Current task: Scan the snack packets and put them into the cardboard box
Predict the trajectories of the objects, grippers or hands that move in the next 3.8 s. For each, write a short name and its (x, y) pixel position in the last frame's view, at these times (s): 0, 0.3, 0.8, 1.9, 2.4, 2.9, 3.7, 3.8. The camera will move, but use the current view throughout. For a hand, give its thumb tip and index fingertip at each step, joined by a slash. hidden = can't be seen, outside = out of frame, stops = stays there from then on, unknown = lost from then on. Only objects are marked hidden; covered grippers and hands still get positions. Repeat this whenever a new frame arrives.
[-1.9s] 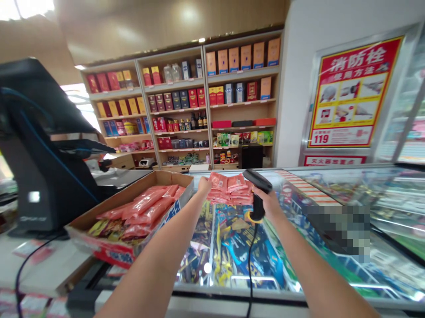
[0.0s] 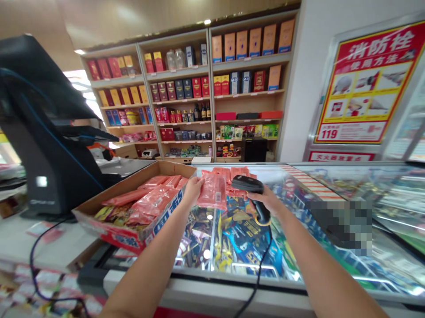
black handheld barcode scanner: (253, 191) (246, 200) (245, 200) (292, 201) (255, 203) (251, 204) (244, 217) (244, 217)
pink snack packet: (212, 190) (208, 193) (207, 193) (270, 218) stops
pink snack packet: hidden hidden hidden hidden (147, 199) (171, 177) (213, 196) (213, 196)
left hand: (204, 178)/(202, 183) (203, 183)/(200, 188) (203, 182)/(200, 187) (233, 194)/(233, 192) (160, 196)/(147, 192) (172, 178)/(171, 176) (201, 188)/(201, 192) (202, 188)/(202, 192)
right hand: (245, 195)/(244, 194) (239, 210)/(237, 202) (240, 208)/(235, 199) (285, 196)/(281, 200) (249, 198)/(248, 202) (248, 200)/(244, 204) (238, 222)/(240, 223) (237, 223)/(240, 223)

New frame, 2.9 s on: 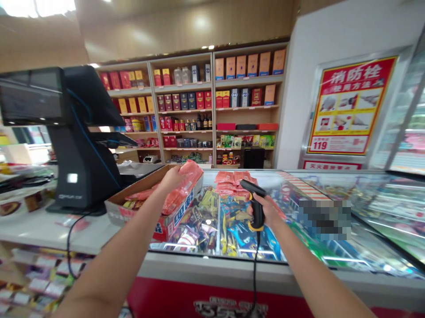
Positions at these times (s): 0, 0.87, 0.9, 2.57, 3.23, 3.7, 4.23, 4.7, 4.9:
black handheld barcode scanner: (255, 198) (250, 208) (249, 207) (255, 190) (246, 194) (246, 195) (240, 201) stops
pink snack packet: (188, 176) (221, 194) (221, 194) (273, 207) stops
pink snack packet: hidden hidden hidden hidden (169, 198) (210, 186) (204, 184) stops
left hand: (188, 177)/(186, 176) (210, 188)/(210, 191) (211, 188)/(210, 191) (203, 181)/(199, 180) (174, 193)/(168, 193) (202, 181)/(201, 184) (200, 184)/(199, 187) stops
right hand: (253, 194)/(249, 198) (245, 211)/(246, 213) (244, 211)/(246, 213) (248, 187)/(247, 189) (242, 193)/(242, 196) (241, 195)/(241, 196) (235, 202)/(235, 204) stops

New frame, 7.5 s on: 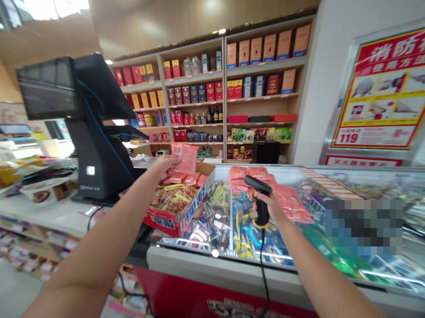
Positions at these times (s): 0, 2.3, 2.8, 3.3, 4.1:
black handheld barcode scanner: (260, 194) hidden (254, 186) (252, 187) (256, 187)
pink snack packet: (184, 159) (261, 202) hidden hidden hidden
pink snack packet: hidden (178, 177) (179, 176) (180, 175) (228, 183)
left hand: (183, 160)/(180, 160) (255, 200)/(248, 193) unknown

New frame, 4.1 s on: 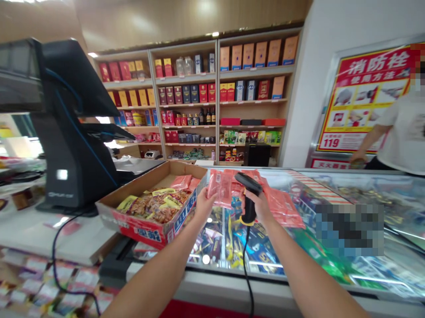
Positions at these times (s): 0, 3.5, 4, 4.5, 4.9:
black handheld barcode scanner: (249, 192) (248, 197) (250, 195) (251, 195) (244, 203)
pink snack packet: (181, 182) (184, 179) (186, 153) (208, 191) (205, 191)
left hand: (219, 193)/(215, 189) (180, 173)/(177, 173) (180, 157)/(179, 153) (209, 187)/(211, 188) (206, 189)/(206, 188)
right hand: (243, 191)/(242, 193) (242, 198)/(240, 198) (244, 195)/(243, 196) (245, 196)/(243, 197) (237, 206)/(237, 206)

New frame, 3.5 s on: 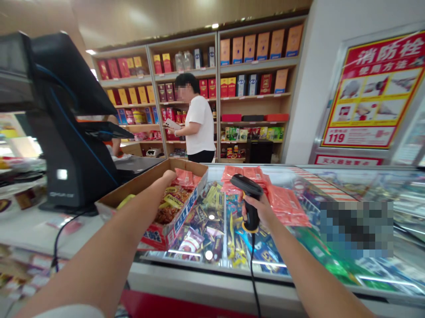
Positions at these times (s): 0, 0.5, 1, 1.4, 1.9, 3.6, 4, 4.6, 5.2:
black handheld barcode scanner: (250, 196) (251, 194) (252, 194) (245, 202) (245, 204) (249, 190) (250, 192) (253, 192) (245, 199)
pink snack packet: (184, 178) (185, 151) (208, 190) (205, 190) (204, 189) hidden hidden hidden hidden
pink snack packet: (197, 180) (197, 180) (197, 180) (197, 180) (197, 180) (197, 180) (194, 178) (214, 164) (216, 193)
left hand: (180, 171)/(177, 171) (180, 155)/(178, 151) (210, 185)/(211, 186) (207, 187)/(207, 187) (207, 186)/(206, 186) (198, 165)/(197, 165) (199, 171)/(193, 172) (212, 167)/(210, 165) (214, 197)/(211, 195)
right hand: (243, 197)/(242, 197) (245, 193)/(244, 195) (247, 194)/(245, 196) (238, 205)/(239, 205) (237, 208)/(241, 211) (242, 188)/(241, 192) (243, 195)/(241, 196) (247, 193)/(244, 196) (236, 202)/(239, 205)

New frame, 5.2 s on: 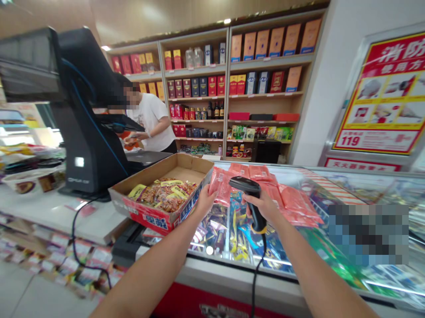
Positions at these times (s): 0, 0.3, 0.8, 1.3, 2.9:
black handheld barcode scanner: (250, 194) (249, 195) (252, 192) (323, 191) (248, 191)
pink snack packet: (222, 186) (223, 187) (220, 187) (265, 183) hidden
left hand: (220, 192)/(216, 189) (219, 193)/(216, 190) (220, 190)/(215, 188) (257, 184)/(248, 175) unknown
right hand: (242, 196)/(244, 200) (241, 196)/(244, 200) (244, 192)/(246, 195) (313, 185)/(311, 191) (241, 188)/(242, 193)

